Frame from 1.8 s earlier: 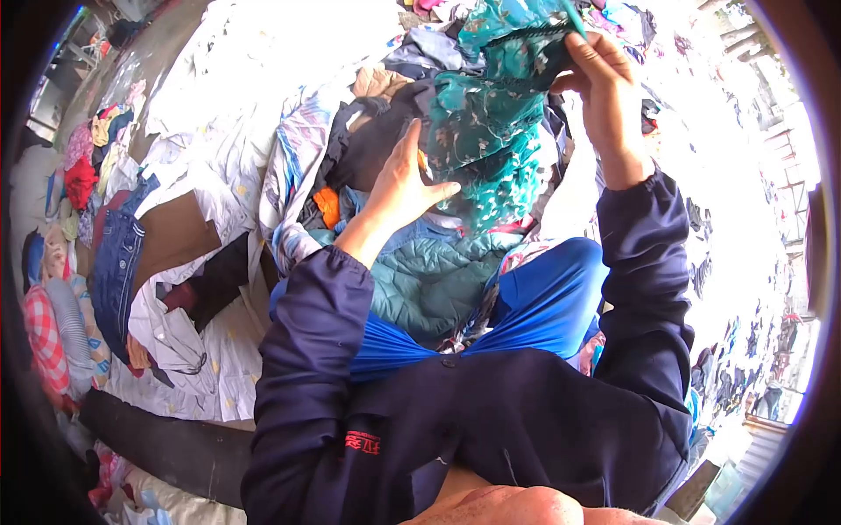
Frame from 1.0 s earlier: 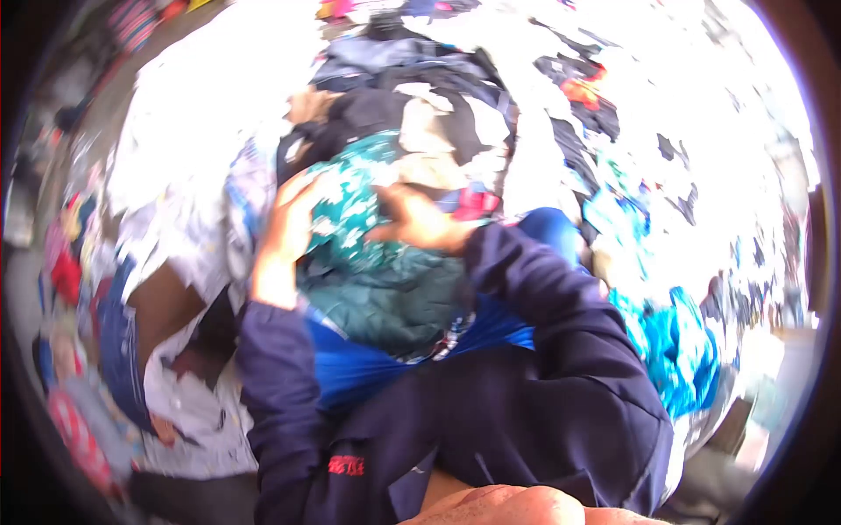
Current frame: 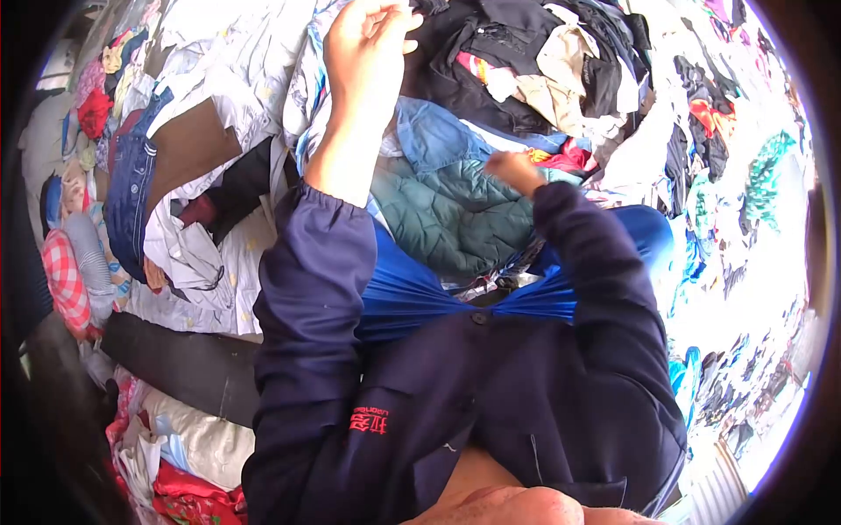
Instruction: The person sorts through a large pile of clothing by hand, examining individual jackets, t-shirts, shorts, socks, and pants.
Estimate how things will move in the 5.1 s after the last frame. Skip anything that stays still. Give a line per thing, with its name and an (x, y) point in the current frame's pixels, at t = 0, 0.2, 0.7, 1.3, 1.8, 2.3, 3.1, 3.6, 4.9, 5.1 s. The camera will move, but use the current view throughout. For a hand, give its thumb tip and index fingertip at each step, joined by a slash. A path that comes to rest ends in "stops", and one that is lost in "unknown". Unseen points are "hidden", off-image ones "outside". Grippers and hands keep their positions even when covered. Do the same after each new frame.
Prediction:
teal puffer jacket: (453, 220) (463, 206) (518, 78) (546, 18) (573, 28) hidden (673, 76) (559, 127) (733, 110) (805, 278)
left hand: (400, 10)/(401, 5) (385, 10)/(389, 8) (369, 21)/(371, 16) (429, 30)/(423, 18) (443, 40)/(433, 26) (503, 84)/(436, 16) (431, 53)/(437, 27) (477, 103)/(484, 93) (394, 56)/(329, 24) (402, 63)/(291, 16)
right hand: (483, 170)/(492, 167) (427, 258)/(435, 239) (626, 2)/(623, 3) (591, 79)/(598, 85) (561, 78)/(572, 73) unknown

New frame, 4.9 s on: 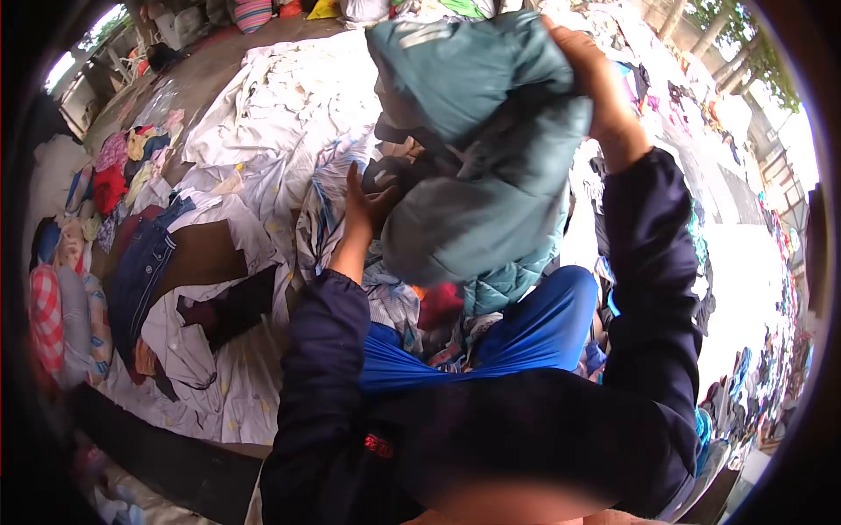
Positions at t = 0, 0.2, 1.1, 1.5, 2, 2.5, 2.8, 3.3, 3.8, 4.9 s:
teal puffer jacket: (486, 151) (538, 162) (471, 203) (440, 214) (453, 228) (446, 239) (444, 240) (457, 229) (462, 259) (463, 260)
left hand: (391, 188)/(354, 169) (397, 188)/(344, 158) (442, 99)/(439, 91) (393, 240)/(382, 232) (411, 216)/(398, 199) (424, 283)/(411, 282) (416, 276)/(410, 277) (309, 176)/(322, 170) (393, 206)/(404, 208) (440, 197)/(421, 193)
right hand: (558, 30)/(535, 27) (653, 3)/outside (588, 99)/(588, 98) (479, 268)/(478, 260) (498, 257)/(500, 242) (486, 306)/(491, 303) (486, 288)/(491, 288) (639, 231)/(635, 219) (560, 233)/(546, 234) (527, 214)/(532, 214)

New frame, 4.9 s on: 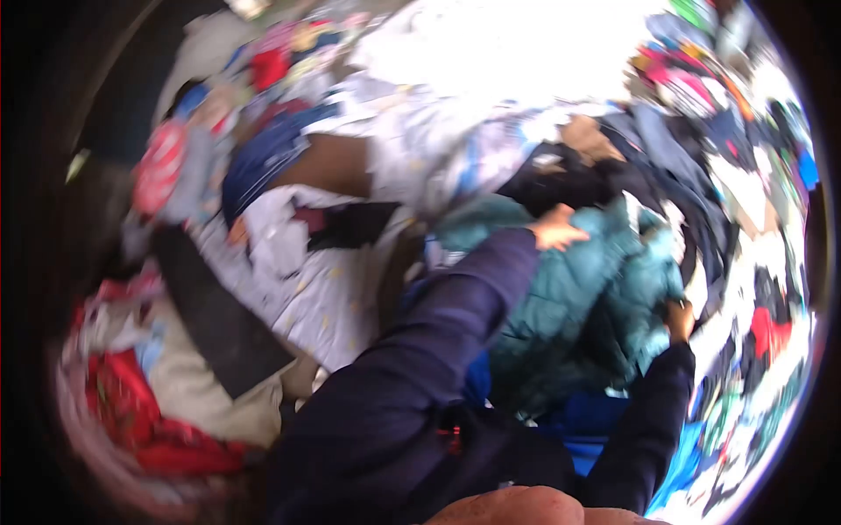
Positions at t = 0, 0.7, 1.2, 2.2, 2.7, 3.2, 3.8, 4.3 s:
teal puffer jacket: (585, 295) (547, 293) (270, 120) (289, 173) stops
light blue denim shorts: hidden hidden (543, 308) (523, 266) (542, 283) (596, 339) (611, 267) (508, 245)
left hand: (588, 236)/(573, 215) (552, 302)/(543, 311) (148, 173)/(158, 169) (502, 195)/(506, 189) (515, 195)/(509, 182) (530, 216)/(533, 190) (479, 143)/(476, 131) (492, 207)/(493, 203)
right hand: (669, 299)/(673, 301) (598, 333)/(600, 311) (687, 310)/(688, 303) (502, 295)/(507, 286) (583, 252)/(583, 250) (702, 284)/(703, 287) (697, 334)/(696, 331) (628, 314)/(630, 309)

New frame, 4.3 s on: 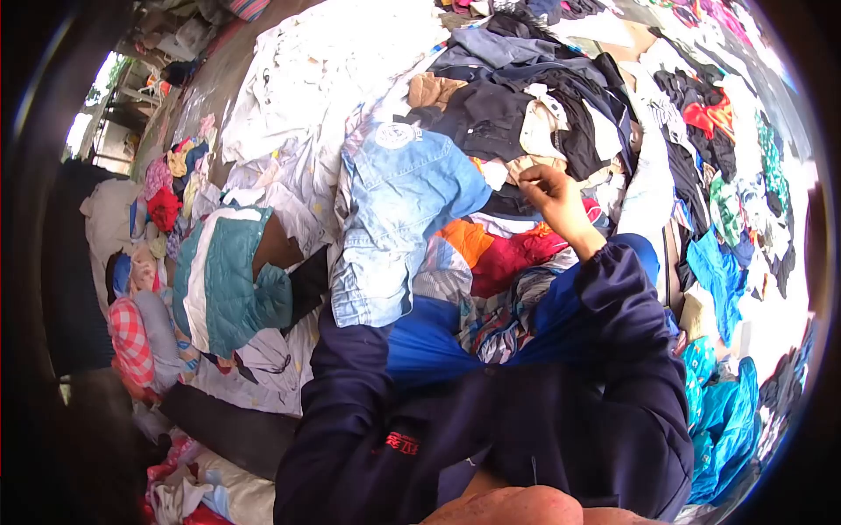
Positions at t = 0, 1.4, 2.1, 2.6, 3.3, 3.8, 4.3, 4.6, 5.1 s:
orange t-shirt: (463, 239) (463, 239) (436, 221) (358, 196) (451, 163) (488, 189) (480, 166) stops
left hand: (364, 191)/(368, 189) (439, 197)/(419, 182) (408, 200)/(391, 186) (444, 210)/(446, 198) (342, 164)/(338, 160) (409, 164)/(419, 166) (479, 231)/(483, 247) (460, 228)/(473, 234) (459, 216)/(474, 210)
right hand: (526, 186)/(526, 181) (523, 195)/(524, 196) (466, 221)/(466, 225) (440, 107)/(432, 115) unknown

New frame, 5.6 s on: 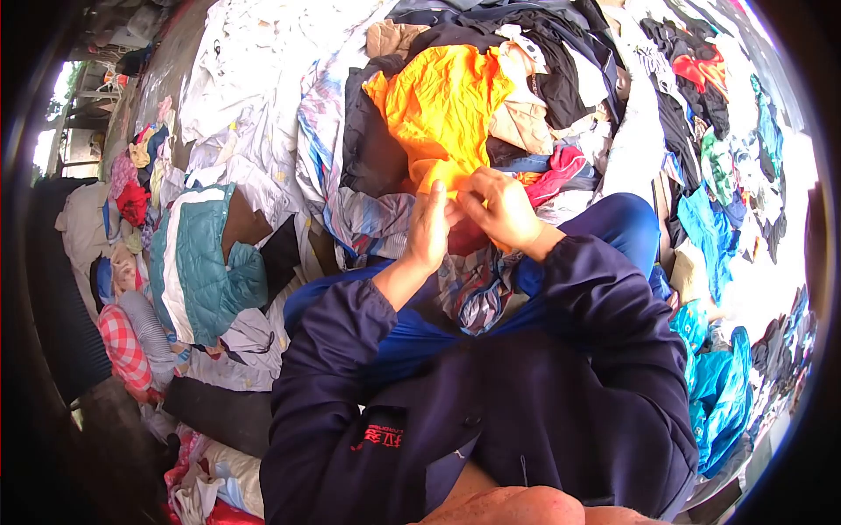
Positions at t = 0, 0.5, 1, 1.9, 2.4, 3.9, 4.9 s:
orange t-shirt: (440, 118) (442, 130) (470, 132) (372, 278) (385, 245) (492, 154) (362, 169)
left hand: (436, 184)/(452, 168) (412, 176)/(417, 175) (307, 178)/(320, 164) (329, 181)/(338, 169) (410, 159)/(426, 146) (467, 195)/(490, 165) (412, 167)/(397, 129)
right hand: (465, 200)/(468, 194) (513, 156)/(505, 152) (627, 108)/(613, 92) (375, 416)/(375, 414) (407, 252)/(420, 230) (645, 63)/(634, 59) (441, 208)/(428, 187)

